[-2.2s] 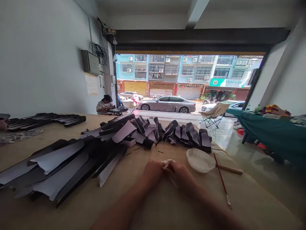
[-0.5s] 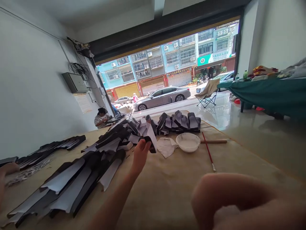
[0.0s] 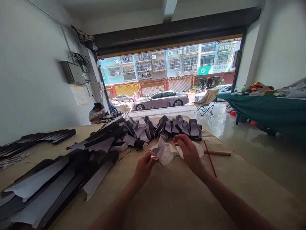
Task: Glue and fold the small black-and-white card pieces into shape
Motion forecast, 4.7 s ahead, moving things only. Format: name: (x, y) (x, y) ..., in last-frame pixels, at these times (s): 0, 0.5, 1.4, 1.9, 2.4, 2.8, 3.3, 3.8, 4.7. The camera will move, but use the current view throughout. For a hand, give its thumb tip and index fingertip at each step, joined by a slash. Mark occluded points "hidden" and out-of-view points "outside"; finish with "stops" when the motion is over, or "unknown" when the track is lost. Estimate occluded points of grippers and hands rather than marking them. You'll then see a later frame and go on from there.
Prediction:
small black-and-white card piece: (159, 150) (168, 158) (171, 157) (169, 158) (168, 156) (169, 158) (167, 156) (165, 153) (166, 158)
left hand: (159, 156)/(157, 160) (169, 167)/(167, 168) (170, 164)/(169, 165) (172, 166)/(170, 166) (171, 165)/(168, 167) (172, 165)/(169, 169) (169, 162)/(171, 162) (166, 159)/(166, 163) (170, 163)/(171, 165)
right hand: (177, 138)/(174, 139) (169, 163)/(166, 151) (168, 160)/(167, 152) (171, 159)/(165, 150) (171, 156)/(168, 151) (170, 156)/(167, 152) (170, 156)/(166, 153) (168, 164)/(166, 152) (171, 162)/(170, 163)

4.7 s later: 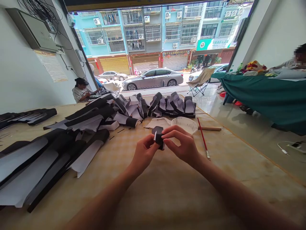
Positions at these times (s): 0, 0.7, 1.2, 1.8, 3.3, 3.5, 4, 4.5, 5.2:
small black-and-white card piece: (158, 136) (159, 135) (158, 135) (154, 129) (152, 127) (151, 128) (150, 127) (157, 134) (158, 133)
left hand: (164, 141)/(163, 142) (163, 140)/(165, 139) (162, 139)/(163, 140) (162, 141)/(160, 145) (156, 135)/(157, 136) (158, 136)/(158, 136) (163, 138)/(161, 139) (161, 142)/(158, 131) (157, 140)/(158, 129)
right hand: (164, 139)/(164, 140) (163, 134)/(162, 131) (162, 135)/(162, 132) (162, 137)/(164, 141) (161, 139)/(156, 130) (161, 138)/(156, 133) (163, 136)/(160, 137) (165, 135)/(161, 128) (200, 114)/(201, 115)

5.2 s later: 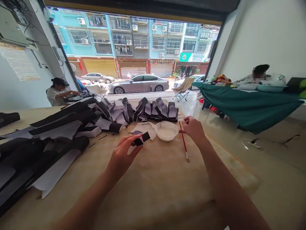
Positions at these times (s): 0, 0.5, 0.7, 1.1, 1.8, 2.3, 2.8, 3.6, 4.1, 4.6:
small black-and-white card piece: (141, 139) (139, 139) (142, 139) (141, 140) (141, 140) (139, 140) (132, 140) stops
red glue brush: (184, 140) (191, 118) (194, 110) (183, 113) (189, 113) (206, 120) (165, 160) (163, 169) (164, 168) (166, 169)
left hand: (140, 146)/(141, 136) (137, 147)/(138, 138) (139, 147)/(139, 137) (140, 147)/(138, 137) (140, 146)/(138, 139) (138, 147)/(136, 138) (134, 144)/(129, 137) (136, 145)/(131, 138) stops
right hand: (181, 120)/(181, 121) (192, 111)/(188, 117) (184, 114)/(181, 116) (175, 118)/(174, 121) (181, 116)/(180, 117) (193, 113)/(195, 114) (163, 156)/(163, 155) (150, 155)/(145, 154) (150, 156)/(147, 156) (152, 158)/(149, 158)

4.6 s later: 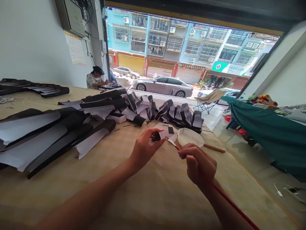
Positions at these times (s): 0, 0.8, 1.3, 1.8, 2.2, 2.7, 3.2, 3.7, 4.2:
small black-and-white card piece: (163, 134) (163, 135) (163, 136) (164, 134) (169, 136) (175, 143) (174, 143) (173, 144) (171, 144)
red glue brush: (203, 172) (200, 172) (200, 172) (223, 145) (205, 149) (208, 149) stops
left hand: (164, 140)/(162, 131) (164, 140)/(162, 132) (164, 141)/(162, 132) (164, 140)/(162, 131) (167, 143)/(165, 134) (169, 152)/(175, 139) (171, 146)/(173, 144) (173, 149)/(170, 150) (174, 151)/(172, 154)
right hand: (185, 157)/(179, 156) (182, 154)/(178, 152) (180, 155)/(177, 152) (213, 130)/(212, 130) (200, 131)/(199, 126) (176, 149)/(172, 135) (176, 151)/(171, 136) (174, 153)/(170, 139) (174, 154)/(169, 139)

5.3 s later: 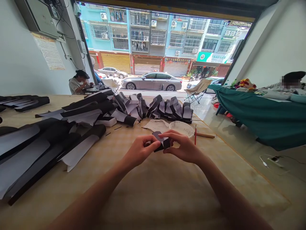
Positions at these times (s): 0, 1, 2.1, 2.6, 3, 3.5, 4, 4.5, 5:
small black-and-white card piece: (162, 142) (145, 127) (152, 131) stops
red glue brush: (195, 139) hidden (212, 138) (215, 137) (213, 136) (214, 136) (213, 135) (214, 133) (217, 132)
left hand: (161, 142)/(157, 150) (150, 130)/(150, 127) (159, 136)/(155, 142) (158, 136)/(152, 142) (158, 137)/(153, 142) (158, 137)/(153, 143) (160, 137)/(154, 142) (158, 137)/(152, 143) (157, 136)/(152, 142)

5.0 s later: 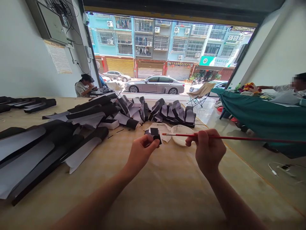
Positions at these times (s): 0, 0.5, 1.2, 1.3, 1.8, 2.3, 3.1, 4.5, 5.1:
small black-and-white card piece: (154, 134) (153, 133) (165, 145) stops
red glue brush: (221, 137) (206, 140) (204, 152) stops
left hand: (160, 140)/(154, 146) (158, 137)/(157, 139) (164, 154)/(163, 142) (165, 154)/(163, 141) (166, 154)/(166, 142) (166, 154)/(169, 142) (166, 154)/(169, 143) (169, 155)/(165, 135) (169, 157)/(167, 137)
right hand: (198, 131)/(196, 137) (207, 133)/(203, 130) (172, 142)/(165, 139) (172, 143)/(168, 144) (171, 143)/(173, 146) (170, 146)/(174, 149) (168, 149)/(171, 147) (166, 144)/(172, 151) (165, 144)/(172, 152)

